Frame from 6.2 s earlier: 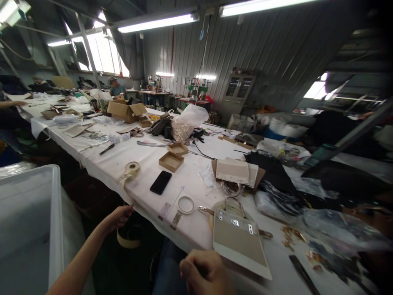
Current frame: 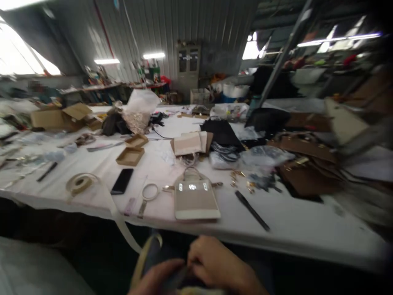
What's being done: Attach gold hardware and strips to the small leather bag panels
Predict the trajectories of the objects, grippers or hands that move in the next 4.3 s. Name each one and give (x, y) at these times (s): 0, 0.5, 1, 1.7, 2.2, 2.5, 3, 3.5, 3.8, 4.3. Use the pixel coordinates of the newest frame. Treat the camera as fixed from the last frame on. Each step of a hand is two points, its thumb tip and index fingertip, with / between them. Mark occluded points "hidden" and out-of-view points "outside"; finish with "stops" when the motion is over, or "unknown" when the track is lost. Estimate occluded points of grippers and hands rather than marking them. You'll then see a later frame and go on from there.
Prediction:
long beige tape strip from a roll: (175, 275) (187, 260) (188, 251) (195, 255) (187, 250) (187, 251) (182, 243) (187, 232) (188, 213) (189, 186)
left hand: (184, 287)/(186, 261) (184, 272)/(182, 283) (181, 260)/(178, 271) (197, 260)/(189, 278) (185, 246)/(182, 240) (185, 249)/(188, 245) (179, 242)/(179, 249) (185, 234)/(184, 244) (187, 212)/(180, 224) (188, 184)/(182, 191)
right hand: (196, 270)/(193, 275) (192, 250)/(191, 251) (201, 245)/(199, 243) (197, 257)/(192, 246) (182, 248)/(183, 248) (174, 257)/(181, 256) (189, 237)/(191, 242) (190, 228)/(192, 233) (193, 209)/(193, 213) (195, 186)/(199, 179)

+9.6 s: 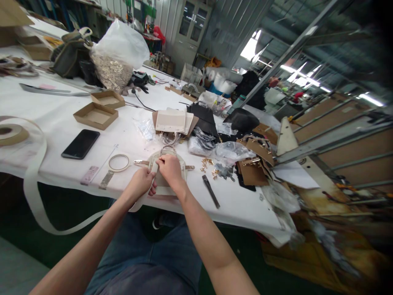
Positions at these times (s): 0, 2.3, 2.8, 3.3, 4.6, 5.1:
long beige tape strip from a roll: (154, 168) hidden hidden (137, 171) (182, 181) (183, 179)

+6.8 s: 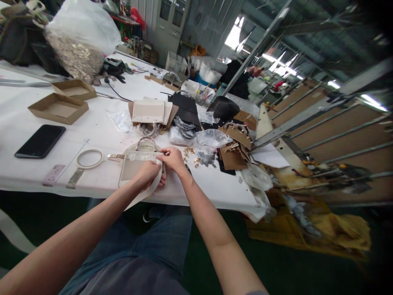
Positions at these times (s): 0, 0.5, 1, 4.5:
long beige tape strip from a roll: (157, 172) (158, 173) (153, 177) outside
beige and brown leather bag panels with handles: (140, 166) (140, 166) (140, 166) (151, 161)

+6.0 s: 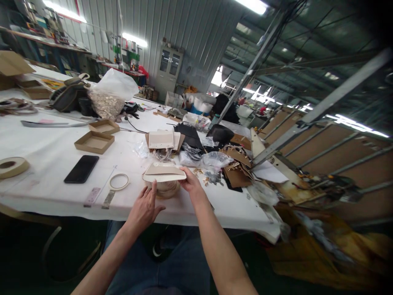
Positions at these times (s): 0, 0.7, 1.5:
beige and brown leather bag panels with handles: (164, 175) (164, 191) (161, 188)
left hand: (163, 205)/(155, 182) (153, 182)/(149, 181) (113, 185)/(109, 185)
right hand: (178, 168)/(178, 168) (147, 183)/(149, 184) (160, 191)/(161, 183)

